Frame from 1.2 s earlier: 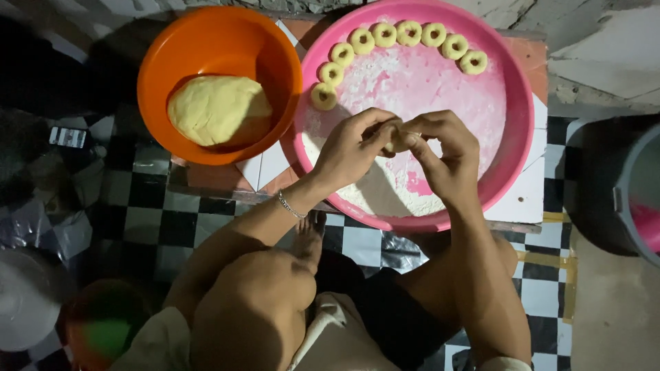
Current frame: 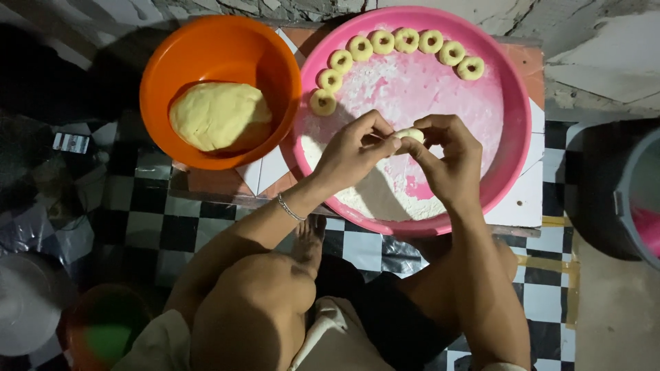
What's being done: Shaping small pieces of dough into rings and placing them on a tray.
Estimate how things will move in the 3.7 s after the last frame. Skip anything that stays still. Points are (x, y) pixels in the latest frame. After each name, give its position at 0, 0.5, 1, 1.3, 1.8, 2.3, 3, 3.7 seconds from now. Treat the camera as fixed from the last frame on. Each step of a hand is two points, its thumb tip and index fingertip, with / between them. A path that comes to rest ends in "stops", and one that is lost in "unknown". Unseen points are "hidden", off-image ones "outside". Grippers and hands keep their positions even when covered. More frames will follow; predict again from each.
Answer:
left hand: (396, 140)/(393, 139) (396, 139)/(401, 131) (392, 138)/(396, 132) (395, 136)/(402, 129) (391, 135)/(395, 121) (393, 138)/(396, 133) (394, 141)/(397, 134) (395, 136)/(401, 130)

